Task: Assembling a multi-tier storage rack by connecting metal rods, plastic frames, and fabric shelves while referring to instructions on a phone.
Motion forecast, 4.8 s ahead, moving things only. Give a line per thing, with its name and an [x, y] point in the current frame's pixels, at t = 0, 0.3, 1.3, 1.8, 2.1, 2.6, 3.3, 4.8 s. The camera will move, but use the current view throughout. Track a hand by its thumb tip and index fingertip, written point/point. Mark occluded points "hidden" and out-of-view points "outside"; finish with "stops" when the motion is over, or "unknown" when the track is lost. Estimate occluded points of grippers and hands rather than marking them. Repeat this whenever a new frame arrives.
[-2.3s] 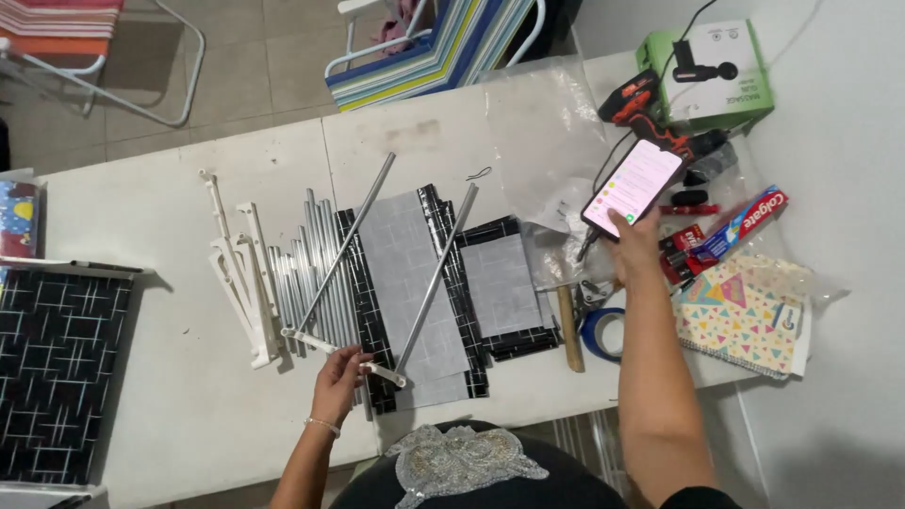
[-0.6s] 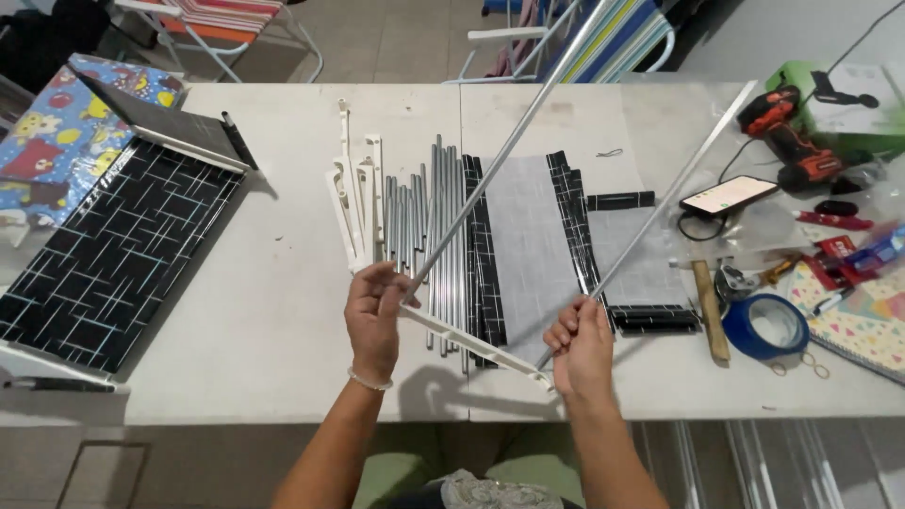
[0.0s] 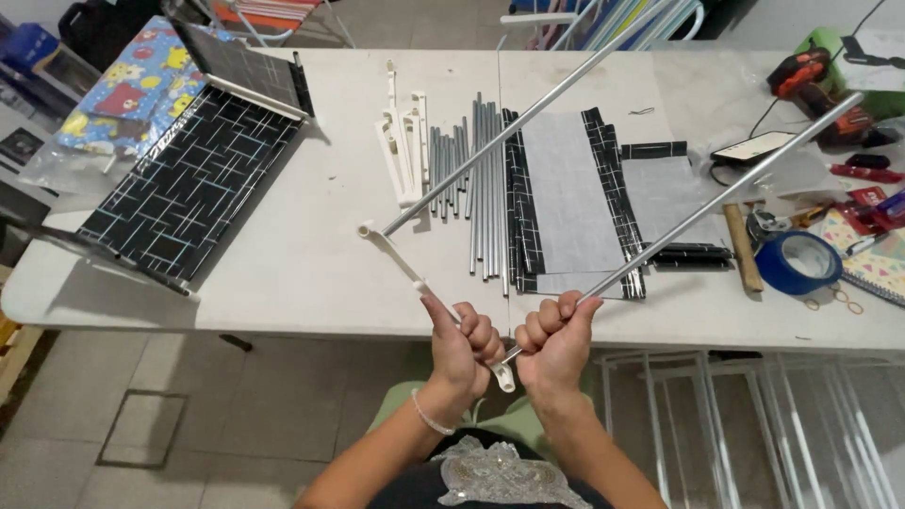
white plastic connector bar: [436, 304] [444, 311] [400, 308] [337, 276] [337, 293] [356, 298] [462, 328] [475, 361]
long metal rod: [686, 226] [710, 246] [597, 212] [603, 199] [499, 213] [502, 218] hidden hidden
long metal rod: [526, 116] [556, 125] [471, 114] [368, 101] [418, 101] [454, 129] [591, 258] [588, 294]
left hand: [418, 297]/[463, 332] [430, 299]/[461, 339] [390, 308]/[432, 334] [323, 275]/[370, 305] [326, 297]/[373, 326] [349, 300]/[388, 331] [426, 335]/[426, 322] [503, 408]/[478, 371]
right hand: [602, 299]/[568, 314] [606, 325]/[569, 346] [552, 275]/[520, 299] [589, 230]/[574, 236] [497, 261]/[506, 236] [489, 227]/[505, 206] [606, 254]/[560, 265] [601, 271]/[603, 304]

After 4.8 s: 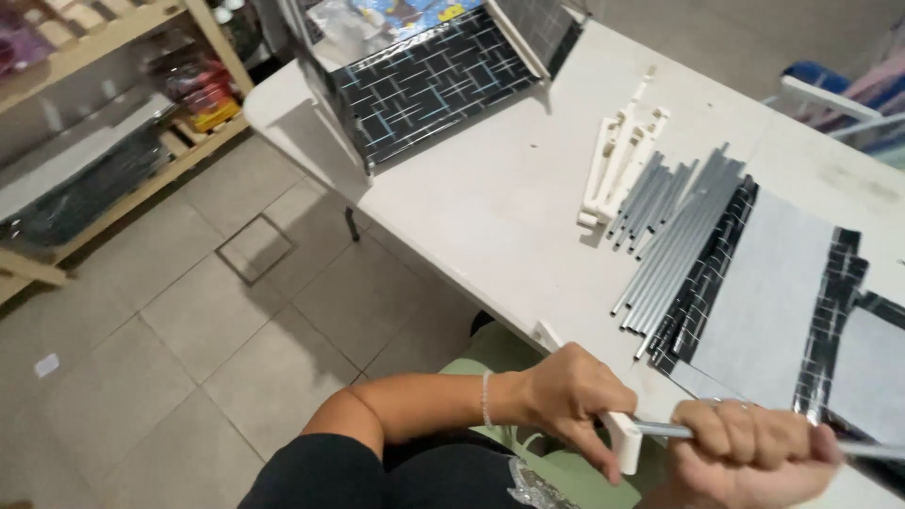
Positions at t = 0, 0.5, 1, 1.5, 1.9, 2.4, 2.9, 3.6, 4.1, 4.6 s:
white plastic connector bar: [601, 410] [525, 315] [515, 302] [515, 284] [555, 195] [574, 173] stops
long metal rod: [792, 443] outside [712, 279] [688, 223] [688, 223] [688, 223] [688, 223] [688, 223] hidden hidden
partly assembled black fabric rack: [431, 88] [431, 88] [431, 88] [431, 88] [431, 88] [431, 88] [431, 88] [431, 88] [431, 88] [448, 123]
left hand: [617, 480]/[598, 421] [540, 349]/[524, 332] [524, 261]/[524, 249] [541, 235]/[539, 226] [572, 173]/[589, 146] [636, 190]/[642, 196] [637, 285]/[654, 276] [387, 135]/[331, 101] [394, 97]/[383, 88] [389, 84]/[398, 100]
right hand: [819, 428]/[785, 457] outside [667, 313]/[677, 294] [660, 279]/[676, 262] [655, 344]/[658, 330] [653, 364]/[661, 357] [653, 365]/[659, 357] [657, 367]/[668, 358] [666, 375]/[674, 365] [691, 399]/[701, 386]

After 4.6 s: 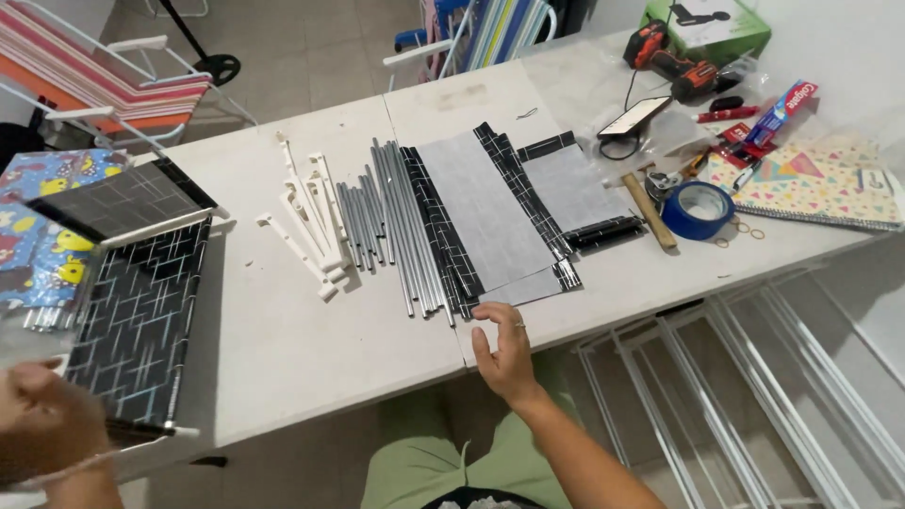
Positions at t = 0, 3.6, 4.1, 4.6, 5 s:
partly assembled black fabric rack: [141, 325] [276, 270] stops
right hand: [479, 326]/[479, 310] [602, 148]/[641, 111] [601, 148]/[638, 112] [609, 156]/[635, 120] [616, 158]/[640, 115]

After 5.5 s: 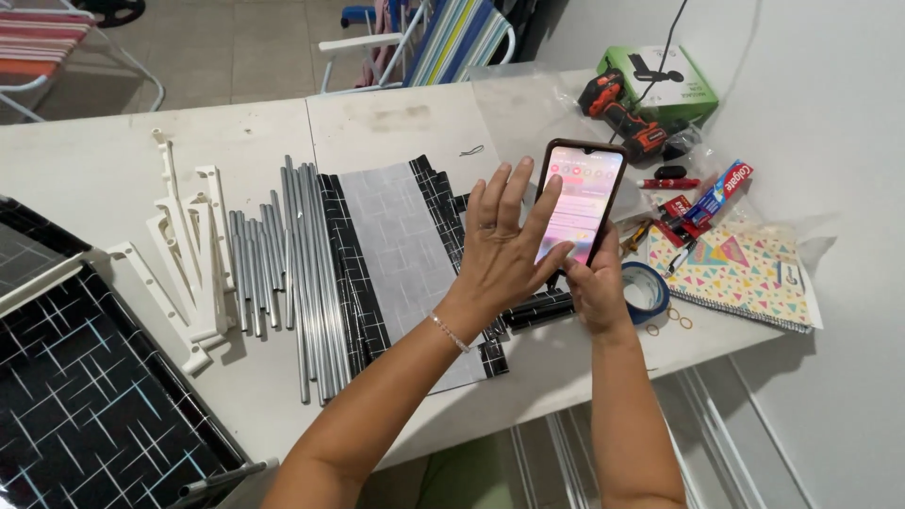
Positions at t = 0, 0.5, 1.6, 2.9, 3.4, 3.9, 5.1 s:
black smartphone: [577, 206] [575, 207] [578, 193] [601, 174] [591, 189] hidden hidden
partly assembled black fabric rack: [99, 396] [99, 396] [99, 396] [99, 396] [99, 396] [99, 396] [34, 467]
left hand: [575, 242]/[561, 179] [565, 231]/[546, 168] [547, 277]/[542, 284] [526, 310]/[520, 290] outside/[385, 503] outside outside
right hand: [565, 257]/[589, 210] [563, 257]/[586, 209] [612, 231]/[596, 199] [617, 199]/[618, 183] [615, 171]/[610, 191] [513, 197]/[520, 190] outside

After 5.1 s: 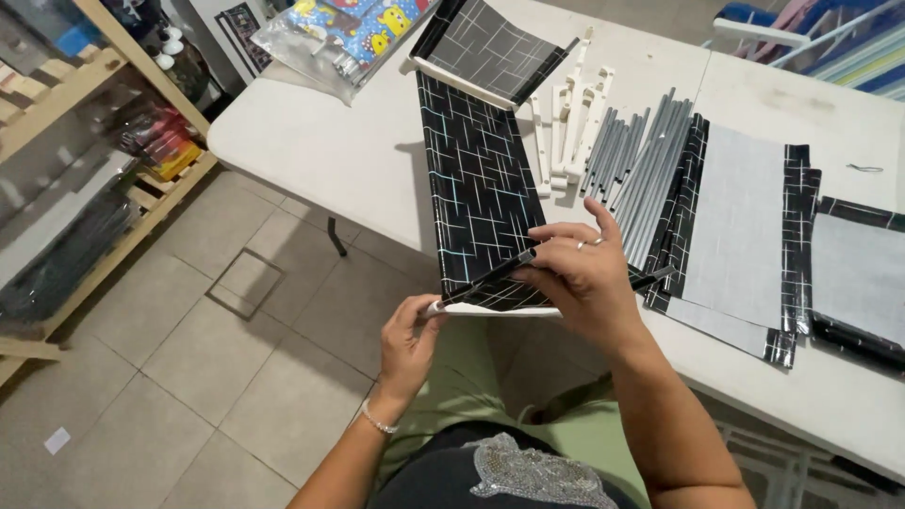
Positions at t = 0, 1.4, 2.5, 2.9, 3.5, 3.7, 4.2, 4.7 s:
partly assembled black fabric rack: [478, 184] [483, 191] [493, 192] [496, 193] stops
small black patterned fabric panel: [523, 283] [477, 280] [522, 280] [511, 280] [522, 280] [528, 278] [571, 278] [577, 260]
left hand: [442, 313]/[441, 301] [400, 298]/[406, 292] [519, 272]/[514, 245] [410, 286]/[417, 280] [442, 291]/[418, 252] [438, 300]/[433, 268] [456, 291]/[456, 270] [470, 316]/[464, 305]
right hand: [514, 272]/[526, 270] [600, 281]/[585, 268] [590, 261]/[585, 257] [612, 247]/[603, 236] [623, 243]/[611, 235] [626, 242]/[614, 234] [492, 292]/[501, 261] [475, 272]/[480, 272]

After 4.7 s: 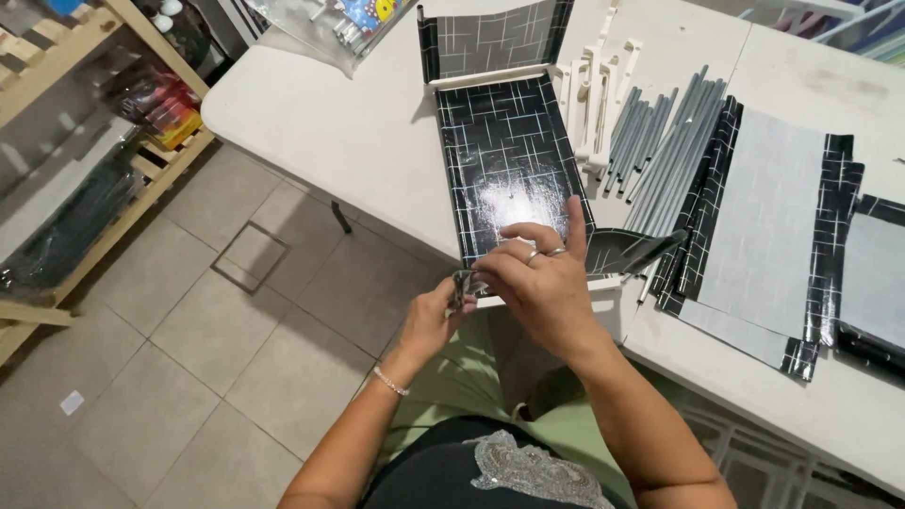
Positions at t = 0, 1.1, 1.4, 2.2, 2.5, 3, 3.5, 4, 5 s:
partly assembled black fabric rack: [512, 177] [509, 191] [517, 205] [494, 184] [494, 186] [495, 187] [496, 185] [494, 185] [497, 193]
small black patterned fabric panel: [587, 254] [633, 157] [636, 149] outside outside [896, 309] [883, 293] [870, 285] outside
left hand: [472, 308]/[465, 296] [463, 301]/[467, 298] [465, 310]/[470, 308] [436, 300]/[437, 299] [434, 303]/[436, 301] [437, 306]/[441, 303] [436, 303]/[439, 300] [436, 306]/[439, 301] [449, 299]/[434, 285]
right hand: [475, 268]/[480, 268] [658, 93]/[658, 85] [574, 89]/[574, 78] outside outside outside/[901, 332] outside [879, 309]/[896, 308] [617, 292]/[617, 254]

